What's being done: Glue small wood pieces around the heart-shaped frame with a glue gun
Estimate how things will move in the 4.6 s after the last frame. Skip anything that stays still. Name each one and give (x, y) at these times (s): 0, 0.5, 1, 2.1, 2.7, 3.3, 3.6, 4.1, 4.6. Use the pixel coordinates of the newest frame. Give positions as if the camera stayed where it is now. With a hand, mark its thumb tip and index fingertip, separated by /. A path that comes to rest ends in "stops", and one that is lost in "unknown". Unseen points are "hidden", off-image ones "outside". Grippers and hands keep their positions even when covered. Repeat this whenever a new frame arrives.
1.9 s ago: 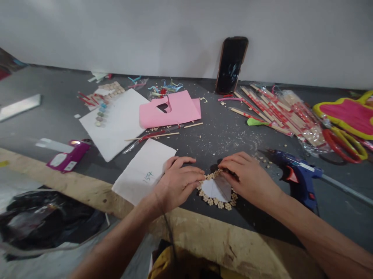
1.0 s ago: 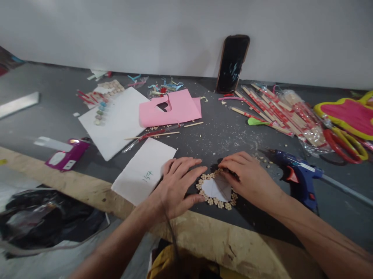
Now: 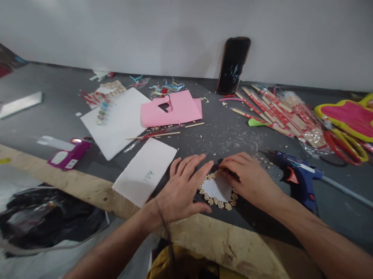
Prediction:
left hand: (215, 211)/(211, 163) (213, 209)/(209, 163) (205, 198)/(204, 158) (194, 183)/(197, 158) (176, 146)/(178, 145) (191, 138)/(191, 135) (180, 128)/(179, 114) (181, 127)/(187, 113) (211, 167)/(224, 166)
right hand: (223, 171)/(219, 168) (223, 171)/(219, 169) (223, 171)/(219, 169) (223, 171)/(219, 168) (223, 171)/(219, 166) (248, 160)/(242, 156) (275, 154)/(268, 158) (319, 176)/(304, 200) (245, 177)/(241, 165)

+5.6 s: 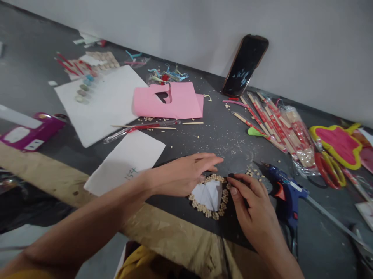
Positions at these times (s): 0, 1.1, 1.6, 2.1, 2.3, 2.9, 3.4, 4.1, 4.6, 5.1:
left hand: (201, 175)/(224, 163) (209, 175)/(205, 179) (209, 180)/(207, 176) (200, 166)/(207, 171) (187, 162)/(204, 175) (177, 171)/(201, 180) (184, 178)/(205, 182) stops
right hand: (233, 189)/(227, 179) (234, 191)/(231, 180) (222, 180)/(219, 170) (226, 178)/(220, 170) (232, 178)/(224, 171) (225, 187)/(215, 177) (231, 184)/(220, 174) (219, 179)/(213, 170) stops

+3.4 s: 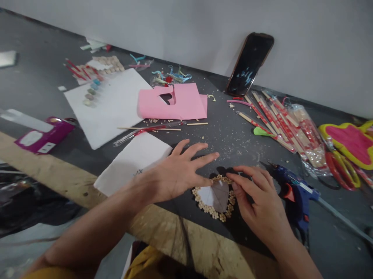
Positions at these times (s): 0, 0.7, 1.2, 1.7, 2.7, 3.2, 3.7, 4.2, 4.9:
left hand: (189, 179)/(212, 184) (188, 178)/(211, 184) (189, 177)/(212, 184) (189, 178)/(212, 183) (202, 170)/(210, 178) (205, 182)/(211, 187) stops
right hand: (238, 185)/(227, 175) (225, 180)/(219, 171) (223, 178)/(219, 172) (223, 178)/(219, 172) (223, 178)/(218, 173) (223, 179)/(218, 173) (223, 178)/(218, 173) (223, 179)/(219, 175) (221, 180)/(221, 175)

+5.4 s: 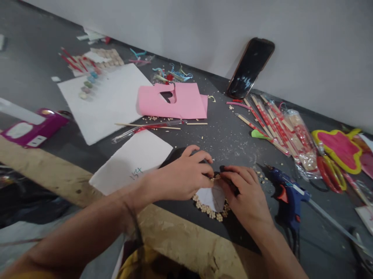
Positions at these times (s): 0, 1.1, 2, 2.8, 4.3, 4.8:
right hand: (223, 179)/(220, 175) (222, 179)/(218, 175) (222, 180)/(217, 175) (224, 179)/(216, 175) (239, 175)/(229, 170) (232, 178)/(228, 173)

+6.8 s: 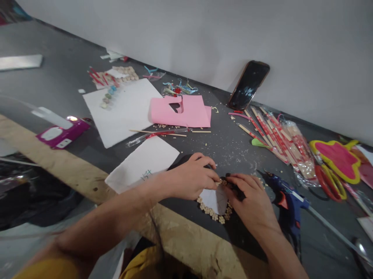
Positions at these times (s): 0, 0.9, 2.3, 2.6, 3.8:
right hand: (227, 185)/(226, 179) (241, 188)/(235, 186) (239, 193)/(232, 191) (239, 194)/(235, 194) (268, 217)/(255, 211)

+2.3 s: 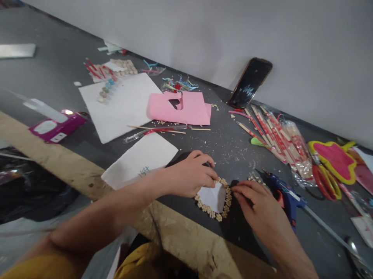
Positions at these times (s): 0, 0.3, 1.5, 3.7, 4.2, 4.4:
blue hot glue gun: (288, 196) (288, 196) (288, 196) (304, 208) (275, 211) (270, 211)
right hand: (237, 191)/(230, 189) (237, 192)/(233, 192) (265, 215)/(253, 209) (302, 220)/(306, 209) (285, 229)/(276, 213) (277, 224)/(269, 211)

